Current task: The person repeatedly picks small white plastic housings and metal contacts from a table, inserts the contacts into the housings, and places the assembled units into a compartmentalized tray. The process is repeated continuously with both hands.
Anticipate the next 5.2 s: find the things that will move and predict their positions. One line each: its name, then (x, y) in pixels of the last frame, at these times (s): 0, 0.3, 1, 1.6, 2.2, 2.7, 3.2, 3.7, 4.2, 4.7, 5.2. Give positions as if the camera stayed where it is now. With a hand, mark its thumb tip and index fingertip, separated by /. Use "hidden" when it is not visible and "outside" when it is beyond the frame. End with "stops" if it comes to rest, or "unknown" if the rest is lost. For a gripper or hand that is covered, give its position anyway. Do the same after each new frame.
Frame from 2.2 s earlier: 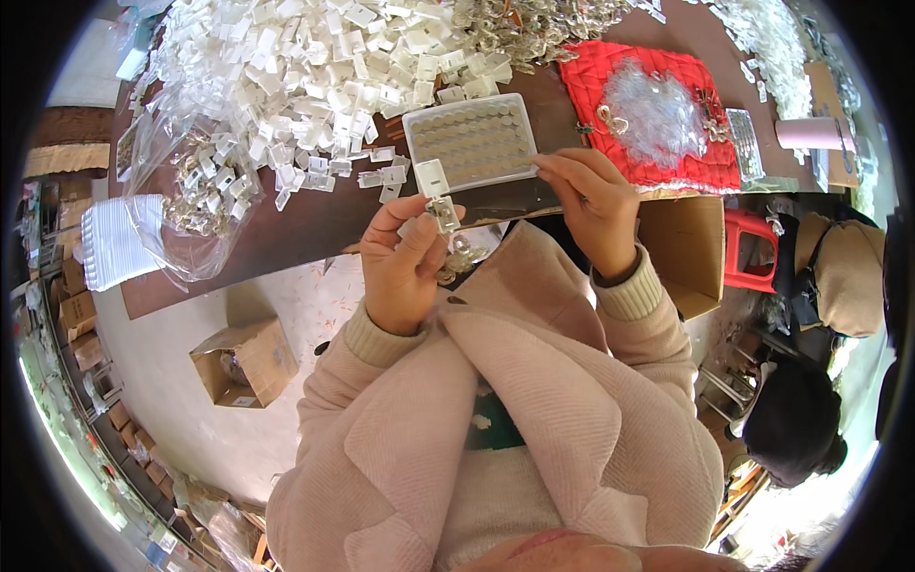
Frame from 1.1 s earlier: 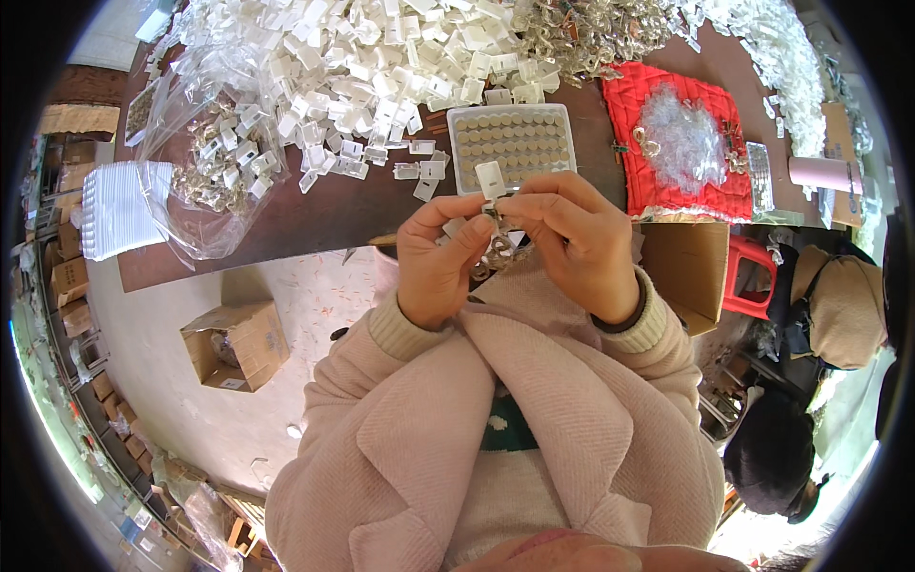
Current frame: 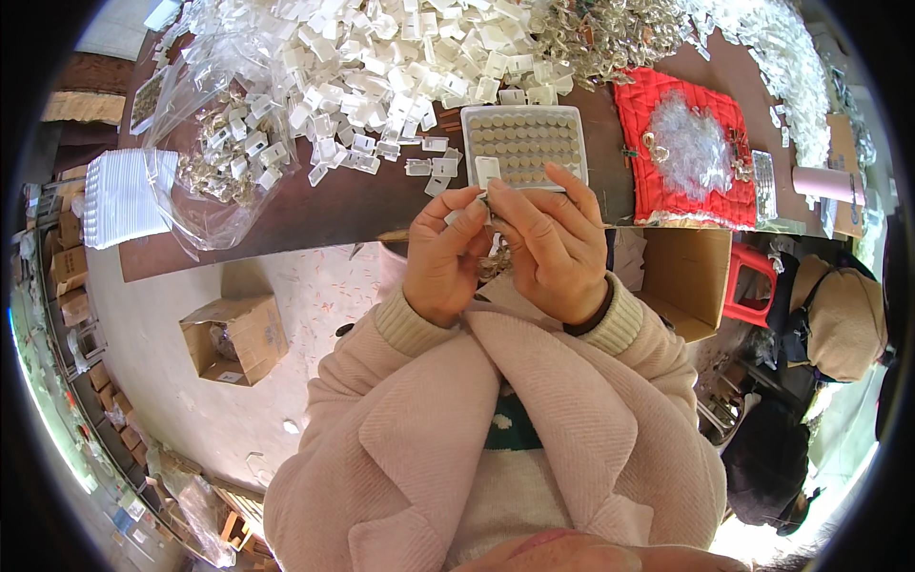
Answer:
white plastic housing with LED keychain: (488, 186) (496, 203) (487, 217) (515, 228) (520, 223) (522, 228) (524, 227) (523, 230) (523, 233) (507, 223) hidden
left hand: (474, 207)/(475, 191) (472, 215)/(479, 202) (459, 209)/(481, 190) (494, 218)/(501, 210) (505, 221)/(512, 209) (506, 222)/(509, 209) (503, 221)/(503, 201) (498, 237)/(501, 216) (499, 234)/(500, 213) (508, 210)/(536, 195) (270, 120)/(248, 102)
right hand: (515, 221)/(499, 185) (510, 187)/(506, 163) (502, 230)/(498, 216) (592, 225)/(593, 203) (660, 190)/(662, 183) (648, 196)/(649, 188) (604, 201)/(600, 188) (538, 221)/(539, 210) (543, 223)/(542, 214) (635, 160)/(633, 138) (651, 170)/(658, 153)

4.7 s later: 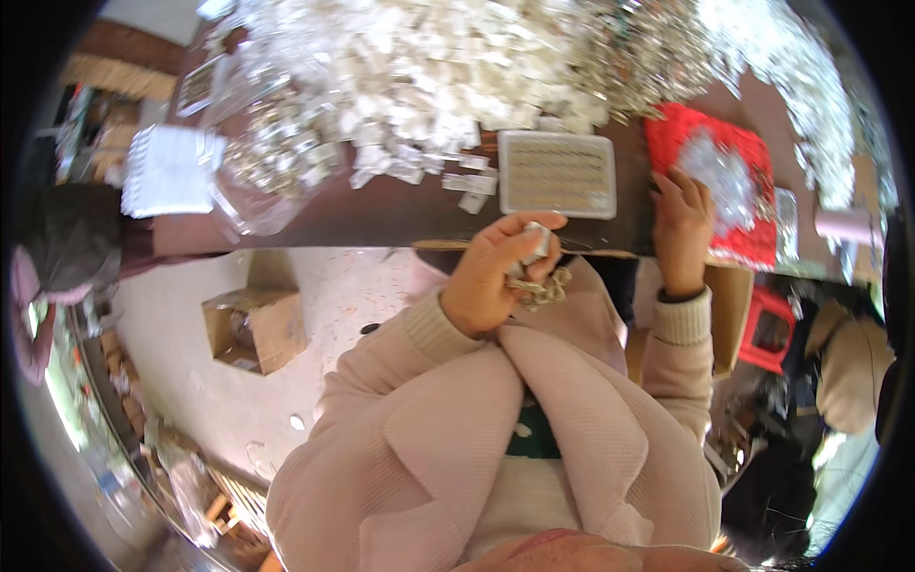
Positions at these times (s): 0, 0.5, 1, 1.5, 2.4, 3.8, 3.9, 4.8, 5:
white hinged plastic housing: (466, 183) (466, 183) (466, 183) (482, 191) (518, 211) (497, 207) (499, 206) (504, 205) (510, 205)
metal keychain with LED module: (679, 188) (678, 195) (553, 237) (549, 235) (540, 233) (505, 236) (505, 237) (504, 255) (508, 258)
left hand: (535, 230)/(563, 219) (322, 121)/(303, 101) (528, 245)/(536, 234) (456, 196)/(456, 187) (514, 240)/(510, 207) (488, 239)/(478, 217) (490, 233)/(481, 215) (484, 224)/(488, 208) (493, 229)/(495, 209)
right hand: (661, 193)/(660, 172) (674, 203)/(680, 187) (554, 255)/(554, 239) (557, 248)/(550, 236) (557, 235)/(558, 223) (515, 253)/(514, 227) (523, 251)/(514, 229) (544, 212)/(539, 198) (536, 237)/(524, 216)

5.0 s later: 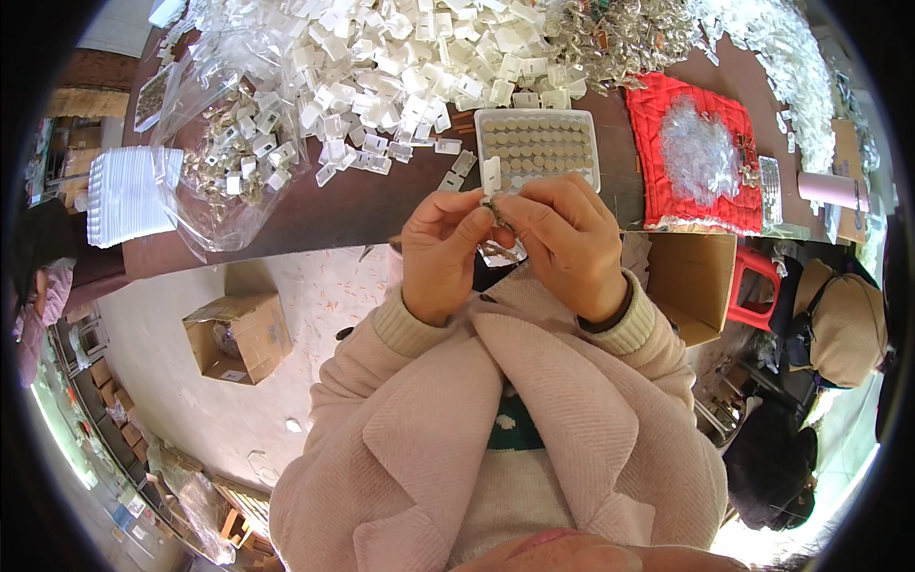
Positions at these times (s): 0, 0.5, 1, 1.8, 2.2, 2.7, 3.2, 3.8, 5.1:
white hinged plastic housing: (492, 189) (497, 197) (498, 199) (487, 193) (481, 194) (500, 214) (488, 218) (527, 233) (533, 233)
metal keychain with LED module: (495, 246) (496, 253) (495, 261) (492, 255) (490, 260) (490, 285) (490, 263) (520, 281) (521, 280)
left hand: (476, 216)/(476, 194) (483, 222)/(483, 203) (478, 217)/(484, 204) (472, 213)/(473, 199) (462, 213)/(468, 198) (473, 223)/(483, 210) (457, 206)/(487, 192) (502, 226)/(510, 220) (505, 227)/(514, 217)
right hand: (522, 221)/(510, 201) (524, 222)/(516, 206) (520, 228)/(507, 211) (512, 204)/(509, 191) (501, 232)/(497, 207) (506, 210)/(502, 187) (503, 234)/(498, 224) (622, 222)/(629, 200) (691, 183)/(695, 173)

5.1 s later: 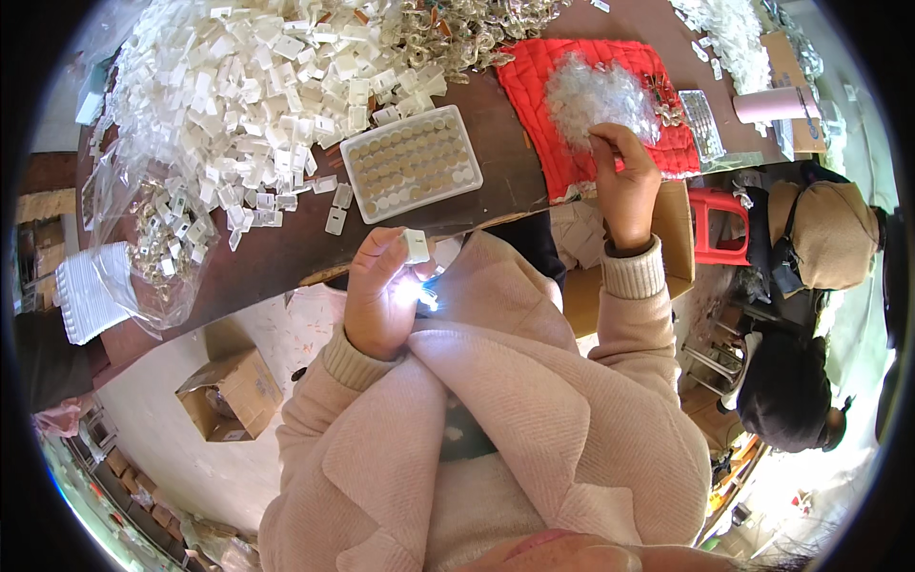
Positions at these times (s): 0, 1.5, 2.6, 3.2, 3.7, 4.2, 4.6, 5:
white hinged plastic housing: (416, 246) (419, 259) (312, 265) (321, 257) (339, 255) (361, 252) (357, 248) (348, 251)
white hinged plastic housing: (339, 209) (339, 209) (342, 218) (348, 220) (355, 222) (397, 211) (398, 203) (376, 208)
metal keychain with LED module: hidden hidden hidden hidden outside (477, 149) (414, 223) (393, 232)
left hand: (391, 247)/(401, 234) (406, 263)/(399, 243) (347, 252)/(323, 227) (330, 236)/(335, 219) (337, 239)/(339, 222) (382, 234)/(391, 214) (395, 230)/(381, 212) (375, 229)/(359, 216)
right hand: (597, 141)/(597, 130) (439, 247)/(432, 240) (336, 237)/(332, 218) outside outside (480, 141)/(483, 129) (427, 240)/(420, 215) (407, 236)/(392, 219)

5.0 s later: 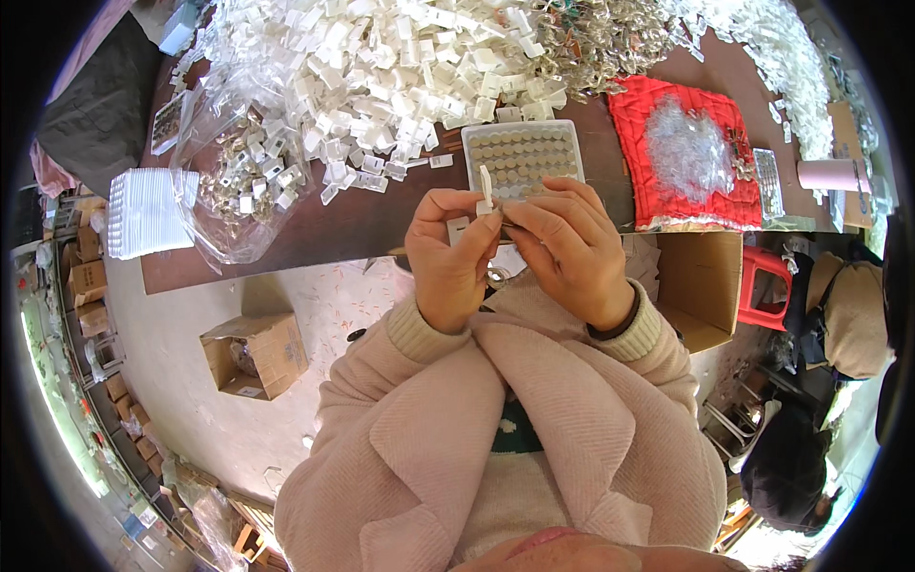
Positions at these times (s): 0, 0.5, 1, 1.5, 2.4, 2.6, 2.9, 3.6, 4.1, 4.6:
white hinged plastic housing: (457, 229) (450, 232) (446, 237) (440, 237) hidden hidden hidden hidden hidden hidden
white hinged plastic housing: (486, 196) (480, 202) (482, 205) (466, 193) (462, 197) (462, 197) (474, 204) (485, 210) (494, 200) (490, 202)
metal keychain with LED module: (509, 220) (508, 215) (500, 217) (481, 220) (481, 263) (482, 265) (486, 275) (481, 283) (488, 280) (490, 280)
left hand: (489, 214)/(475, 199) (485, 228)/(465, 203) (489, 228)/(471, 207) (473, 222)/(452, 204) (461, 221)/(446, 210) (455, 226)/(443, 212) (465, 228)/(458, 213) (468, 225)/(471, 209) (480, 222)/(480, 206) (478, 221)/(482, 210)
right hand: (518, 228)/(515, 207) (525, 222)/(521, 199) (516, 226)/(508, 202) (496, 238)/(492, 203) (496, 222)/(510, 181) (486, 240)/(490, 208) (501, 252)/(495, 229) (553, 194)/(541, 179) (521, 227)/(508, 205) (524, 228)/(510, 207)

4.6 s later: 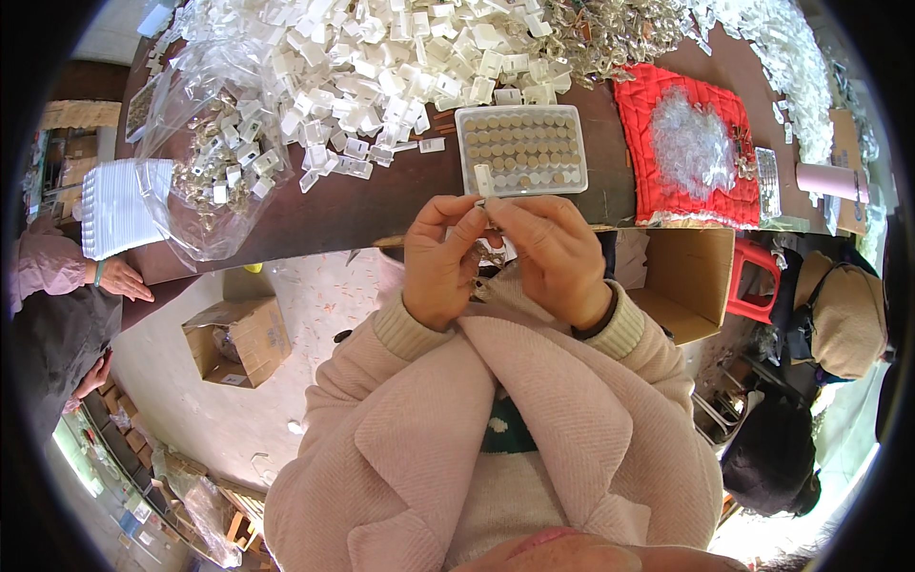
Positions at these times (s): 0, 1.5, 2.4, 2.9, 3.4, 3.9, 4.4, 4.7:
white hinged plastic housing: (485, 192) (501, 211) (496, 225) (508, 235) (526, 234) (520, 239) (508, 244) (454, 208)
metal keychain with LED module: (483, 275) (483, 282) (493, 280) (502, 286) (512, 290) (493, 294) (490, 285) (450, 265)
left hand: (471, 211)/(476, 199) (470, 226)/(484, 210) (479, 220)/(489, 213) (490, 226)/(496, 213) (509, 233)/(517, 218) (506, 244)/(505, 222) (499, 244)/(497, 222) (436, 207)/(448, 185)
right hand: (521, 220)/(508, 199) (506, 196)/(505, 181) (530, 253)/(529, 232) (663, 197)/(667, 189) (593, 222)/(586, 210) (538, 256)/(533, 229) (530, 238)/(532, 231) (501, 137)/(496, 122)

